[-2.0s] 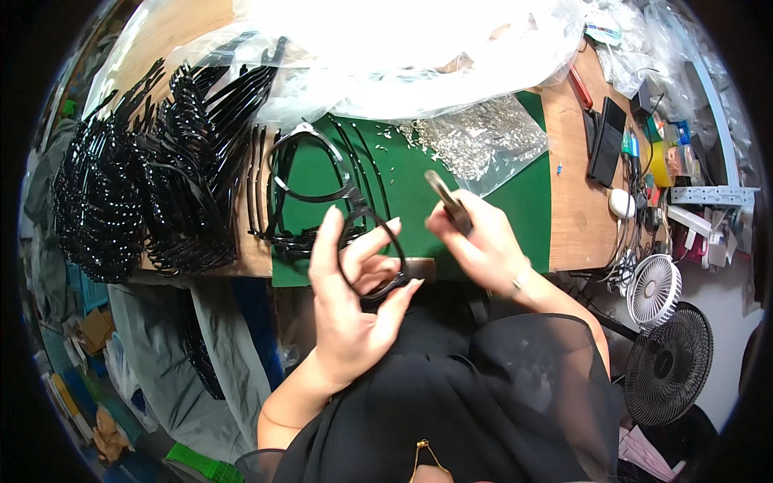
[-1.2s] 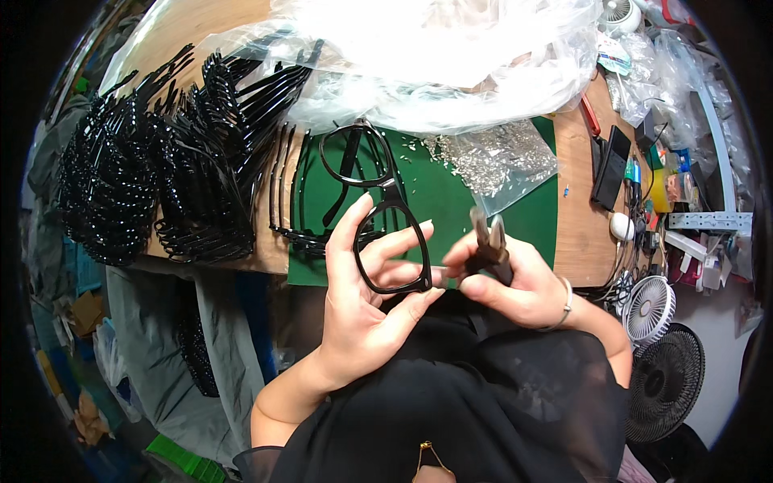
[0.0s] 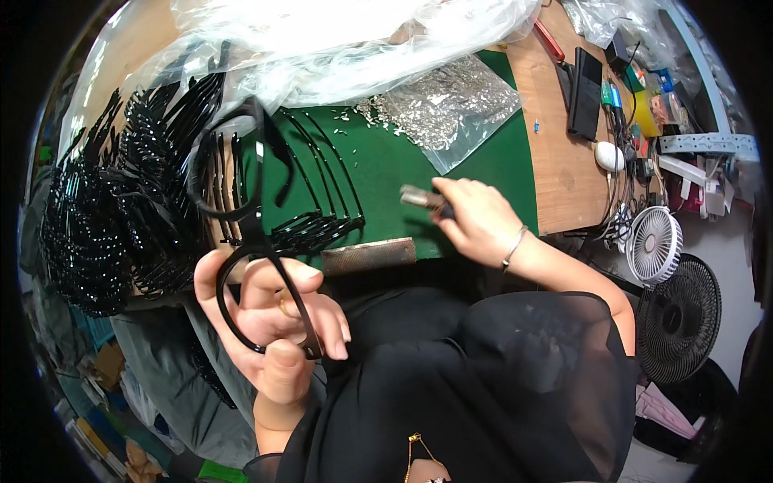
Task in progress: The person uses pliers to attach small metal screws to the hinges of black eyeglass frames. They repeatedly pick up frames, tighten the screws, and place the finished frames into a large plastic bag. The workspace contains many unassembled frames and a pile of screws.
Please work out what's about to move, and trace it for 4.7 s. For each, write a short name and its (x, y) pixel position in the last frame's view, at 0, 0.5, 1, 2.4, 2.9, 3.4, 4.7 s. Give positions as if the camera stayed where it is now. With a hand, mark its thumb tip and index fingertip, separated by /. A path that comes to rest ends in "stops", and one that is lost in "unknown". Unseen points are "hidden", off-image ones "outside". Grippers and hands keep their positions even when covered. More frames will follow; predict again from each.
metal pliers: (429, 200) (403, 193) (411, 200) (514, 175) (512, 190) hidden hidden
single black eyeglass frame: (250, 229) (328, 290) (373, 267) (371, 251) hidden hidden hidden
small stack of black eyeglass frames: (302, 227) (302, 227) (302, 227) (302, 227) (300, 253) (151, 252) hidden
bundle of black eyeglass frames: (91, 229) (91, 229) (91, 229) (91, 229) (91, 229) (91, 229) (118, 233)
left hand: (287, 348)/(217, 231) (337, 319)/(335, 313) (400, 297)/(370, 251) (412, 277)/(408, 248) (347, 282)/(329, 262) (164, 259)/(158, 242) (107, 285)/(98, 307)
right hand: (439, 217)/(440, 186) (416, 204)/(419, 193) (375, 245)/(381, 238) (512, 187)/(522, 172) (510, 200)/(517, 173) (336, 130)/(322, 112) (90, 225)/(102, 208)

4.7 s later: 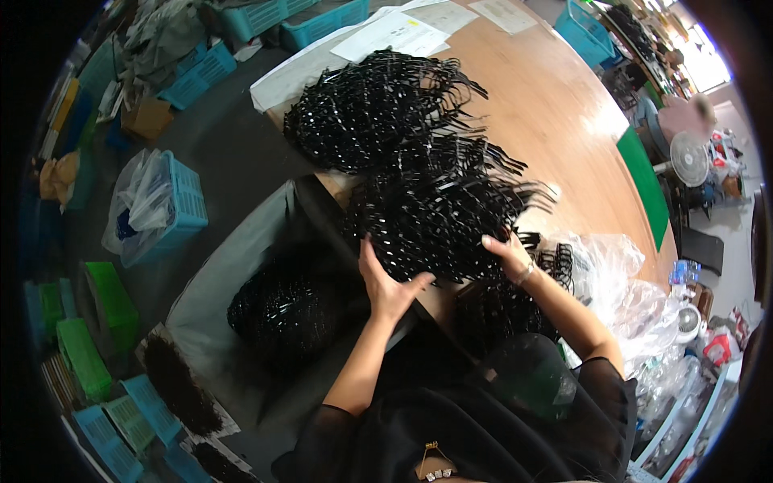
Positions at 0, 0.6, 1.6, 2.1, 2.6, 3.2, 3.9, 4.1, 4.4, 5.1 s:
bundle of black eyeglass frames: (437, 223) (389, 262) (271, 301) stops
bundle of black eyeglass frames: (453, 155) (453, 155) (453, 155) (405, 213) (330, 304) (307, 307) hidden hidden hidden hidden
bundle of black eyeglass frames: (374, 109) (374, 109) (374, 109) (374, 109) (374, 109) (374, 109) (380, 111) (374, 110) (377, 126) (290, 344)
left hand: (430, 274)/(367, 238) (346, 340)/(275, 300) (292, 297)/(297, 303) (371, 234)/(336, 224) (292, 339)/(268, 313) (283, 303)/(266, 293) (373, 150)/(317, 130) (376, 153)/(331, 131) (367, 168)/(321, 148) (273, 370)/(265, 377)
right hand: (484, 239)/(479, 223) (435, 300)/(434, 249) (368, 209)/(376, 195) (415, 231)/(445, 206) (317, 335)/(336, 312) (320, 289)/(336, 272) (442, 96)/(428, 110) (422, 130)/(427, 116) (429, 158)/(434, 135) (282, 353)/(301, 341)

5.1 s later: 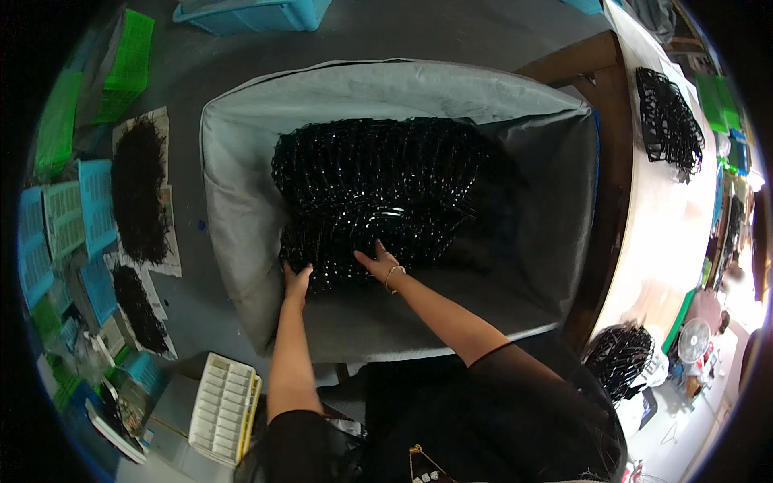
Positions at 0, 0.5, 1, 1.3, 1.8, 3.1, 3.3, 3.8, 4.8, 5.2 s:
bundle of black eyeglass frames: (362, 239) (425, 213) (425, 213) (425, 213) (425, 213) hidden hidden hidden hidden hidden
bundle of black eyeglass frames: (669, 123) (669, 123) (657, 109) (639, 134) (465, 260) hidden hidden hidden hidden hidden
bundle of black eyeglass frames: (620, 359) (620, 359) (620, 359) (620, 359) (620, 359) (608, 354) (610, 356) (613, 353) (668, 341) (661, 327)
large clear plastic bag: (633, 399) (633, 399) (633, 399) (633, 399) hidden (623, 404) (617, 405) (627, 392) stops
left hand: (315, 259)/(287, 257) (446, 155)/(402, 136) (652, 107)/(609, 68) (614, 140)/(583, 92) (427, 282)/(404, 248) (577, 388)/(575, 366) (579, 388)/(578, 364) (599, 383)/(602, 353) (667, 352)/(661, 297) (670, 359)/(672, 334)
right hand: (355, 250)/(376, 243) (667, 171)/(655, 166) (664, 115)/(665, 122) (642, 159)/(647, 153) (463, 299)/(500, 284) (636, 349)/(644, 346) (634, 355)/(640, 356) (621, 354)/(609, 348) (651, 376)/(659, 338) (656, 354)/(652, 341)

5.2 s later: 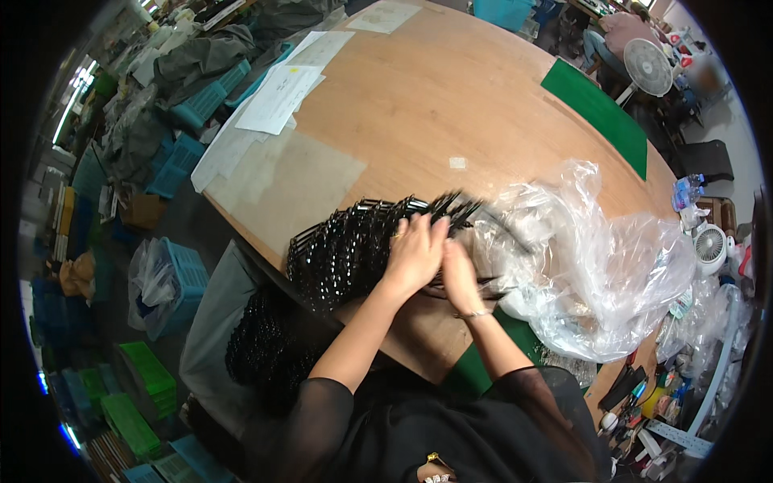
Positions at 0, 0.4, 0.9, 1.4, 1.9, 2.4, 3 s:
bundle of black eyeglass frames: (368, 248) (366, 245) (301, 267) (232, 343) (234, 330) hidden hidden
grey fabric-lined bin: (260, 344) (260, 344) (260, 344) (260, 344) (260, 344) (265, 329) (239, 319)
left hand: (444, 230)/(421, 211) (313, 274)/(291, 276) (287, 306)/(261, 294) (232, 376)/(229, 385) (252, 320)/(248, 315) (305, 262)/(305, 257) (287, 369)/(276, 359)
right hand: (434, 250)/(437, 239) (392, 270)/(425, 227) (347, 299)/(345, 258) (253, 357)/(249, 324) (291, 364)/(298, 354) (363, 350)/(368, 352) (261, 270)/(279, 253)

